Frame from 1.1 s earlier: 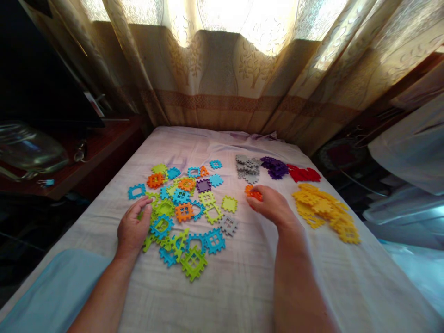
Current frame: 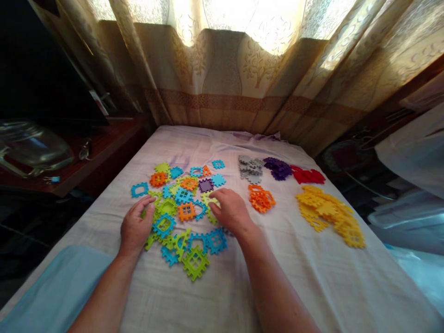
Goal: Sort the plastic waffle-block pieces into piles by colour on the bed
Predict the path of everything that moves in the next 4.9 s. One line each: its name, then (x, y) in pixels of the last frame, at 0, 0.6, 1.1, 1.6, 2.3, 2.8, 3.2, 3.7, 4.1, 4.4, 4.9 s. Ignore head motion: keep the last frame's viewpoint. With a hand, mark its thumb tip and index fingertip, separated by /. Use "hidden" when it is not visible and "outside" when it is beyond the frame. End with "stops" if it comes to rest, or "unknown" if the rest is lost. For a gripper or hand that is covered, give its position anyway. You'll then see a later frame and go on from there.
orange window waffle block: (187, 212) (191, 208) (261, 194) (261, 197) hidden hidden hidden hidden hidden hidden hidden
orange square waffle block: (189, 184) (189, 184) (189, 184) (189, 184) (218, 188) (252, 191) (258, 197) (258, 197) hidden hidden hidden
orange triangle waffle block: (206, 171) (206, 171) (206, 171) (206, 171) (206, 171) (206, 171) (206, 171) (207, 175) (267, 188) (263, 196) hidden
left hand: (152, 206)/(155, 200) (152, 206)/(155, 200) (152, 206)/(155, 200) (151, 206)/(154, 200) (151, 205)/(154, 200) (151, 205)/(155, 200) (151, 206)/(155, 200) (151, 205)/(155, 200) (151, 206)/(155, 200) (151, 205)/(155, 200) (141, 205)/(145, 197)
right hand: (212, 202)/(210, 198) (195, 214)/(193, 201) (259, 197)/(264, 188) (207, 194)/(206, 186) (220, 194)/(219, 184) (250, 195)/(250, 185) (211, 180)/(210, 174) (211, 175)/(212, 175) (270, 191)/(269, 192) (273, 195)/(272, 197) (178, 185)/(176, 181)

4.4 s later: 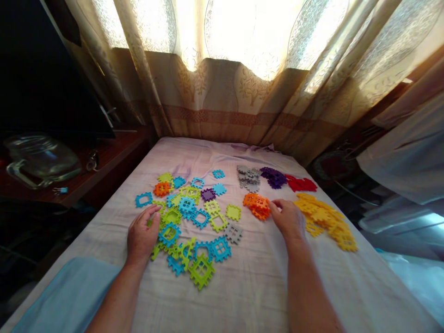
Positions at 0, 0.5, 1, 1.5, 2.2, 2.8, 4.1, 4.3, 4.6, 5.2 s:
orange window waffle block: (162, 189) (162, 189) (160, 193) (226, 195) (257, 205) (257, 205) hidden hidden hidden hidden
pile of orange waffle blocks: (257, 205) (257, 205) (257, 205) (257, 205) (257, 205) (257, 205) (277, 207) (288, 209) (287, 207) (276, 208)
left hand: (157, 214)/(160, 209) (148, 214)/(150, 207) (145, 214)/(145, 205) (147, 213)/(146, 205) (147, 213)/(148, 205) (140, 212)/(139, 205) (144, 210)/(142, 203) stops
right hand: (271, 203)/(270, 205) (183, 194)/(180, 191) (160, 202)/(162, 195) (225, 201)/(225, 192) (229, 201)/(227, 196) (155, 194)/(160, 193) (248, 203)/(248, 204) (258, 203)/(257, 204) (254, 198)/(256, 202) (219, 216)/(218, 206)

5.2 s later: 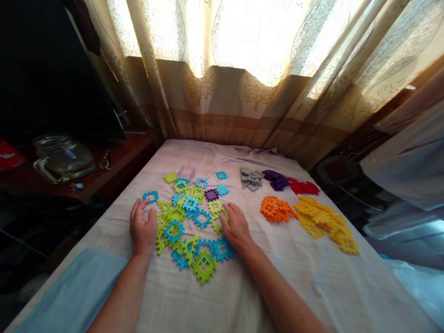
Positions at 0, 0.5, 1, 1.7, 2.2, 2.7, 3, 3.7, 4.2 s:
grey window waffle block: (232, 231) (232, 231) (232, 231) (235, 241) stops
solid lime waffle block: (230, 210) (230, 210) (221, 213) (228, 225) stops
lime frame waffle block: (218, 224) (215, 238) stops
lime window waffle block: (203, 267) (203, 267) (203, 267) (205, 256) (194, 239) (214, 222) (242, 203) stops
solid blue waffle block: (223, 190) (220, 191) (221, 196) (223, 207) stops
blue frame waffle block: (150, 197) (158, 192) (160, 198) (165, 208) stops
left hand: (152, 208)/(149, 201) (164, 187)/(156, 182) (185, 200)/(182, 190) (208, 255)/(205, 226) (155, 228)/(158, 219) (145, 224)/(150, 216) stops
right hand: (221, 215)/(221, 205) (219, 178)/(222, 172) (201, 195)/(201, 190) (235, 222)/(229, 217) (206, 248)/(202, 236) (217, 219)/(213, 220) (249, 201)/(245, 200) (227, 219)/(224, 219) (207, 230)/(207, 227)

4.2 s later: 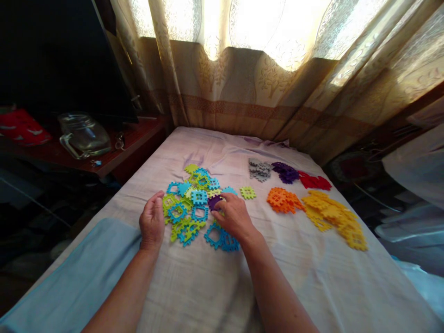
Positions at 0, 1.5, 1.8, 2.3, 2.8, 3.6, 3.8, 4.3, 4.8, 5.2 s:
lime frame waffle block: (220, 219) (220, 219) (220, 219) (220, 219) (220, 219) (220, 219) (220, 219) (223, 221) (228, 221) (248, 199)
lime triangle waffle block: hidden (184, 227) (184, 228) (233, 197) (246, 193) hidden hidden hidden hidden hidden
lime triangle waffle block: hidden (173, 231) (173, 231) (173, 231) (173, 231) (225, 199) (246, 191) (247, 193) (247, 193) hidden
right hand: (212, 212)/(213, 209) (197, 224)/(198, 228) (189, 232)/(192, 226) (230, 199)/(230, 202) (247, 193)/(245, 192) (226, 203)/(227, 199) (250, 196)/(252, 195) (230, 215)/(226, 213) (233, 214)/(231, 212) (256, 197)/(256, 194)

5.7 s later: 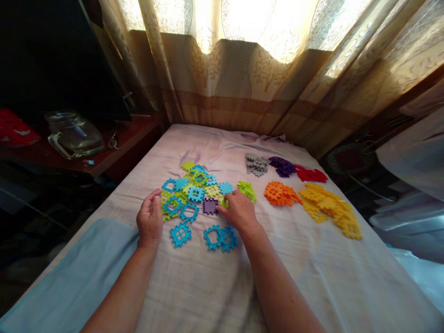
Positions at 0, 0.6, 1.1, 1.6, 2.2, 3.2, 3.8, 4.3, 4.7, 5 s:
solid lime waffle block: (223, 203) (224, 202) (246, 191) (248, 193) (248, 193) hidden hidden hidden hidden hidden
solid blue waffle block: (225, 189) (225, 189) (225, 189) (224, 188) (222, 188) (218, 220) stops
blue window waffle block: (196, 194) (196, 194) (196, 194) (196, 194) (196, 194) (196, 194) (196, 194) (193, 196) (212, 210) hidden
lime square waffle block: (212, 191) (212, 191) (212, 191) (212, 191) (212, 191) (210, 198) (239, 189) stops
right hand: (218, 206)/(225, 201) (225, 206)/(227, 207) (254, 187)/(252, 190) (224, 190)/(221, 182) (214, 199)/(218, 195) (210, 204)/(215, 196) (242, 186)/(244, 181) (192, 204)/(191, 192) (210, 211)/(209, 204) (190, 200)/(197, 194)

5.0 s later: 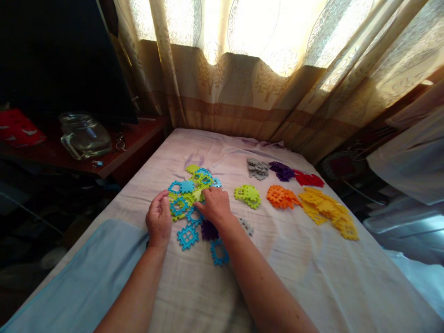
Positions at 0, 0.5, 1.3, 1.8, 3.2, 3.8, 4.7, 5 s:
solid lime waffle block: (198, 195) (199, 196) (232, 182) (238, 191) hidden hidden hidden hidden
lime waffle block: hidden hidden hidden hidden (192, 205) (192, 202) (248, 197) (247, 198)
left hand: (164, 198)/(167, 193) (165, 198)/(167, 193) (165, 198)/(167, 193) (187, 208)/(189, 205) (157, 197)/(166, 200) (153, 196)/(161, 199) (155, 196)/(163, 198) (154, 196)/(167, 192)
right hand: (197, 202)/(203, 196) (200, 201)/(203, 198) (234, 182)/(233, 184) (238, 183)/(237, 180) (235, 182)/(235, 179) (190, 206)/(192, 198) (251, 195)/(249, 190) (203, 208)/(202, 202)

